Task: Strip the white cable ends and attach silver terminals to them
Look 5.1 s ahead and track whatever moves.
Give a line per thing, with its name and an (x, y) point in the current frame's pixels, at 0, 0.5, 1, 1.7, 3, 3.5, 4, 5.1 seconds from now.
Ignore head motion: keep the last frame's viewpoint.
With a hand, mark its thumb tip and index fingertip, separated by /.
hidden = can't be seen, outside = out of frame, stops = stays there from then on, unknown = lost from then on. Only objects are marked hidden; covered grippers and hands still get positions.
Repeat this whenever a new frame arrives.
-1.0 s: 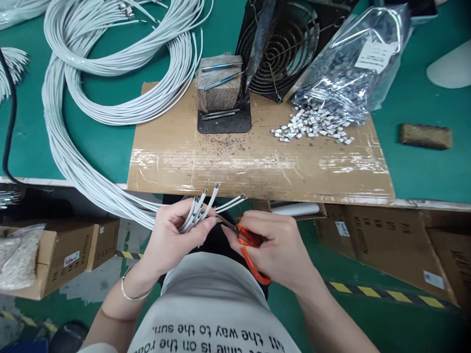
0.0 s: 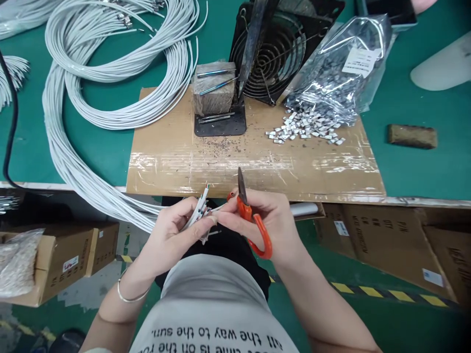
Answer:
orange-handled scissors: (247, 216) (263, 234) (244, 239) (246, 240) (246, 238) (275, 227) (266, 224) (273, 202)
left hand: (215, 212)/(209, 225) (218, 212)/(216, 220) (216, 218)/(215, 222) (213, 220)/(215, 226) (216, 215)/(215, 219) (208, 207)/(208, 206) (215, 214)/(205, 218) (218, 217)/(212, 225)
right hand: (206, 215)/(218, 224) (225, 222)/(255, 236) (228, 227)/(263, 243) (233, 227)/(267, 243) (233, 227)/(267, 243) (248, 208)/(273, 236) (234, 212)/(236, 223) (236, 197)/(241, 215)

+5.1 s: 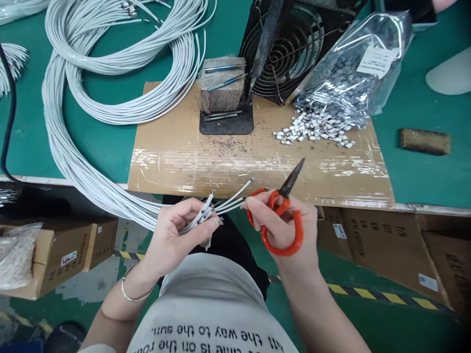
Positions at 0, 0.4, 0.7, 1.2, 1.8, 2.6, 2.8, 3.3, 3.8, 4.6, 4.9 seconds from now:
orange-handled scissors: (280, 205) (249, 239) (247, 239) (251, 239) (246, 238) (245, 238) (259, 233) (244, 236) (245, 235) (326, 218) (302, 219)
left hand: (223, 218)/(216, 226) (222, 216)/(221, 220) (220, 221)/(219, 227) (221, 223)/(219, 230) (220, 213)/(215, 216) (221, 217)/(218, 219) (226, 217)/(217, 218) (222, 211)/(215, 215) (220, 212)/(215, 215) (211, 214)/(210, 220) (215, 210)/(214, 215)
right hand: (241, 198)/(246, 216) (222, 231)/(252, 244) (230, 227)/(264, 243) (237, 229)/(271, 245) (228, 227)/(263, 242) (231, 225)/(266, 242) (238, 216)/(274, 239) (233, 224)/(265, 245) (236, 224)/(264, 246) (293, 195)/(301, 233) (270, 202)/(282, 235)

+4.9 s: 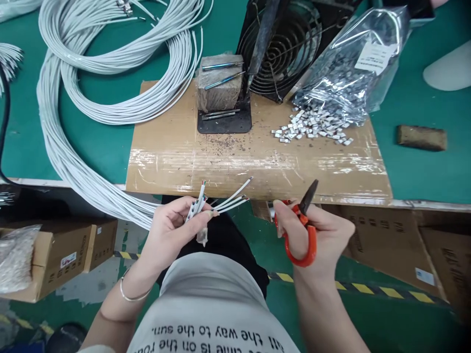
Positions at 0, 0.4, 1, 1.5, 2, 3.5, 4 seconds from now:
orange-handled scissors: (301, 219) (289, 220) (256, 219) (308, 199) (250, 243) (283, 222) (267, 223)
left hand: (215, 210)/(214, 215) (213, 210)/(218, 213) (217, 218)/(215, 224) (220, 218)/(211, 229) (221, 219)/(219, 225) (213, 210)/(219, 213) (220, 213)/(218, 220)
right hand: (269, 202)/(282, 235) (255, 203)/(258, 218) (219, 214)/(220, 216) (258, 193)/(270, 218) (226, 235)/(267, 247) (246, 205)/(271, 233) (235, 214)/(233, 217)

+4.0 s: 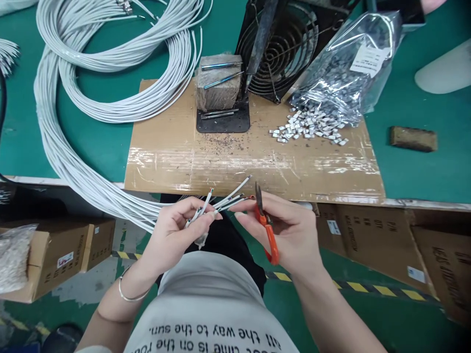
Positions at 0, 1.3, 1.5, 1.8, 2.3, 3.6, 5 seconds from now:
orange-handled scissors: (264, 221) (242, 237) (242, 236) (244, 238) (243, 238) (267, 213) (245, 238)
left hand: (218, 211)/(216, 218) (216, 217)/(216, 225) (216, 217)/(216, 226) (215, 218)/(216, 228) (218, 217)/(219, 226) (206, 207)/(198, 211) (219, 218)/(216, 224)
right hand: (233, 212)/(231, 215) (225, 227)/(259, 245) (227, 228)/(263, 243) (228, 229)/(262, 244) (225, 227)/(264, 245) (226, 209)/(231, 221) (231, 228)/(265, 244)

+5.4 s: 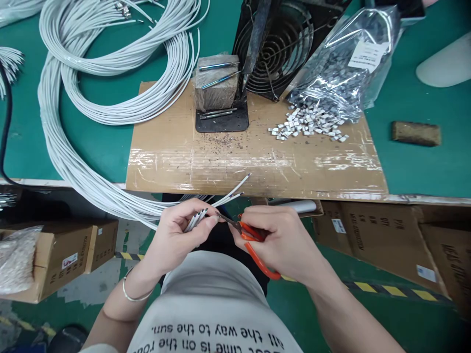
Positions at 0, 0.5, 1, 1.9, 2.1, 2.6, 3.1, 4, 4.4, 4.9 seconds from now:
orange-handled scissors: (247, 235) (285, 216) (276, 211) (246, 234) (246, 234) (249, 239) (262, 231) (251, 217) (274, 202) (240, 234)
left hand: (220, 215)/(218, 220) (209, 205)/(215, 208) (216, 209)/(216, 213) (218, 215)/(219, 218) (218, 214)/(220, 218) (218, 218)/(221, 222) (219, 213)/(223, 217) (217, 212)/(209, 222) (215, 212)/(214, 220) (218, 213)/(217, 218)
right hand: (235, 227)/(268, 243) (250, 201)/(279, 230) (243, 203)/(250, 214) (232, 225)/(267, 238) (235, 224)/(266, 239) (232, 228)/(267, 239) (238, 214)/(279, 233) (222, 213)/(220, 211) (238, 195)/(245, 211) (225, 226)/(259, 238)

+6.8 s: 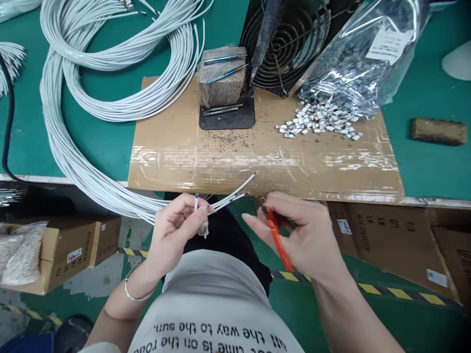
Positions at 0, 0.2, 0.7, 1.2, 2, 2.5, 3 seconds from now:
orange-handled scissors: (272, 228) (251, 232) (240, 231) (246, 227) (248, 228) (297, 198) (261, 220)
left hand: (207, 205)/(209, 213) (209, 204)/(211, 211) (212, 213)/(214, 216) (214, 213)/(215, 221) (221, 221)/(219, 235) (207, 212)/(214, 219) (227, 217)/(213, 221)
right hand: (240, 212)/(276, 234) (228, 222)/(265, 236) (226, 222)/(255, 238) (236, 214)/(261, 233) (219, 212)/(227, 228) (256, 190)/(262, 206) (230, 214)/(228, 213)

